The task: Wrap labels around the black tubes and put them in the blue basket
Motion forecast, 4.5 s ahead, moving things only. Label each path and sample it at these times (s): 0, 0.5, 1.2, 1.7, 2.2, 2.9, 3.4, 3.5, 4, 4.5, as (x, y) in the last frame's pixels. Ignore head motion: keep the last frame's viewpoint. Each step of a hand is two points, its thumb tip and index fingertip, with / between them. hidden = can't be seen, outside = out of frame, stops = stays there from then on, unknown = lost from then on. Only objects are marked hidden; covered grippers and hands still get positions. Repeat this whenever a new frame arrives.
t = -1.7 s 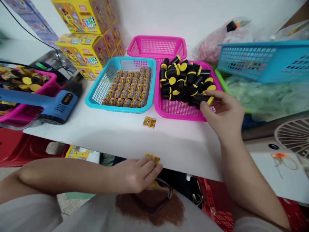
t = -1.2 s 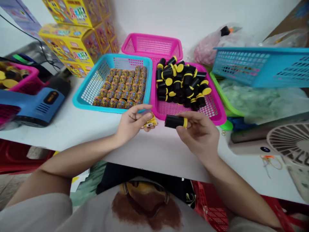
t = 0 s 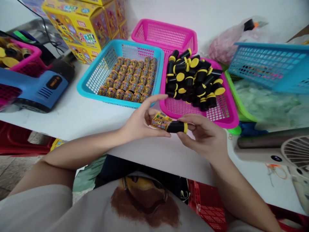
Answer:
black tube with yellow cap: (176, 127) (175, 127) (177, 129) (177, 128) (176, 129) (171, 126) (166, 127) (166, 128) (166, 130) (163, 130)
yellow printed label sleeve: (161, 121) (157, 124) (159, 128) (160, 123) (156, 126) (159, 124) (159, 126) (159, 128) (162, 132) (159, 132)
left hand: (172, 139)/(171, 98) (170, 139)/(170, 126) (173, 140)/(173, 127) (174, 143)/(175, 124) (170, 134)/(175, 124) (170, 137)/(174, 121) (170, 137)/(173, 112) (172, 137)/(172, 112) (176, 138)/(175, 118) (173, 143)/(172, 114)
right hand: (177, 133)/(180, 121) (175, 135)/(178, 121) (169, 134)/(178, 130) (172, 129)/(181, 128) (171, 133)/(177, 128) (170, 130)/(171, 123) (172, 126)/(173, 119) (174, 124)/(176, 115) (164, 139)/(167, 123) (161, 142)/(158, 136)

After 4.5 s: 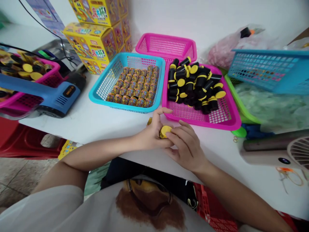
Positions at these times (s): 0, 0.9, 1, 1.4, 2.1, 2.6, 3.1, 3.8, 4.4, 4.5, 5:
black tube with yellow cap: (165, 132) (144, 56) (143, 59) hidden hidden hidden hidden hidden hidden hidden hidden
black tube with yellow cap: hidden (202, 103) (202, 103) (204, 103) (212, 105) (216, 105) (193, 124) (171, 133) (163, 135) (163, 134) (159, 146)
yellow printed label sleeve: (163, 135) (144, 58) (143, 61) hidden hidden hidden hidden hidden hidden hidden hidden
yellow printed label sleeve: (150, 121) (150, 121) (150, 121) (150, 121) (152, 124) (160, 137) (170, 129) (160, 132) (161, 137) (160, 138) (151, 109)
left hand: (175, 144)/(174, 116) (154, 54)/(147, 47) (154, 57)/(147, 54) (156, 53)/(151, 47) (144, 132)/(163, 135) (158, 139)/(166, 138) (168, 134)/(169, 108) (170, 143)/(169, 108) unknown
right hand: (164, 144)/(161, 137) (195, 109)/(199, 90) (195, 109)/(198, 93) (197, 107)/(195, 97) (210, 109)/(212, 99) (210, 113)/(221, 98) (196, 129)/(195, 117) (175, 140)/(173, 127) (163, 146)/(160, 136) (163, 146)/(156, 139) (167, 157)/(157, 152)

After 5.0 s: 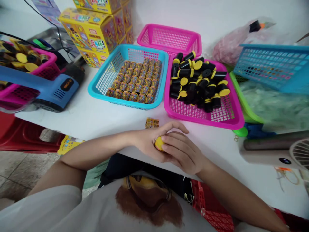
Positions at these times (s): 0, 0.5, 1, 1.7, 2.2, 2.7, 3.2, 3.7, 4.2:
black tube with yellow cap: (161, 144) (148, 75) (142, 55) hidden hidden hidden hidden hidden hidden
black tube with yellow cap: hidden hidden (208, 89) (218, 102) (207, 106) (204, 107) (209, 109) (194, 125) (182, 128)
yellow printed label sleeve: (152, 106) (144, 78) hidden hidden hidden hidden hidden hidden hidden
yellow printed label sleeve: (152, 123) (152, 123) (152, 123) (152, 123) (152, 138) (151, 149) (153, 143) (173, 134) (167, 127)
left hand: (168, 161)/(186, 135) (158, 85)/(150, 72) (152, 43)/(143, 49) (155, 86)/(157, 87) (146, 150)/(155, 147) (141, 164)/(152, 158) (151, 140)/(159, 141) (170, 136)/(177, 113) (171, 138)/(176, 108)
right hand: (168, 155)/(158, 150) (199, 97)/(201, 85) (199, 91)/(204, 86) (211, 108)/(221, 99) (202, 111)/(206, 105) (199, 113)/(201, 107) (203, 117)/(214, 106) (193, 126)/(195, 112) (180, 135)/(182, 119)

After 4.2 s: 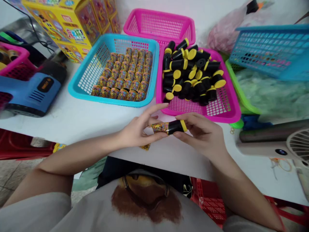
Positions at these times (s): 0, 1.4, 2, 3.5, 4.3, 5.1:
black tube with yellow cap: (176, 127) (163, 130) (164, 127) (161, 128) (121, 49) hidden
black tube with yellow cap: hidden hidden hidden hidden (186, 95) (195, 104)
yellow printed label sleeve: (145, 147) (145, 147) (145, 147) (145, 147) (145, 147) (137, 152)
left hand: (164, 137)/(167, 105) (175, 138)/(172, 114) (173, 141)/(171, 114) (172, 139)/(163, 116) (127, 45)/(126, 45) (134, 170)/(145, 159)
right hand: (173, 134)/(175, 117) (160, 140)/(161, 124) (167, 141)/(163, 121) (162, 135)/(157, 133) (181, 101)/(186, 95) (189, 109)/(199, 98)

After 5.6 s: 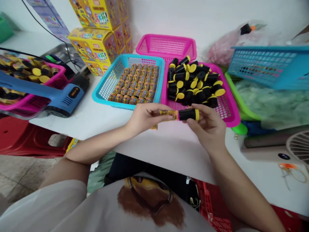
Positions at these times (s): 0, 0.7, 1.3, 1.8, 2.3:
black tube with yellow cap: (189, 115) (183, 121) (168, 121) (163, 128) (153, 110)
yellow printed label sleeve: (168, 115) (170, 124) (164, 121) (160, 129) (151, 112)
left hand: (172, 118)/(172, 113) (170, 126)/(175, 121) (171, 130)/(160, 92) (174, 141)/(179, 113) (164, 115)/(158, 105)
right hand: (186, 119)/(191, 106) (183, 124)/(182, 114) (166, 135)/(169, 120) (162, 139)/(162, 125) (167, 130)/(173, 119)

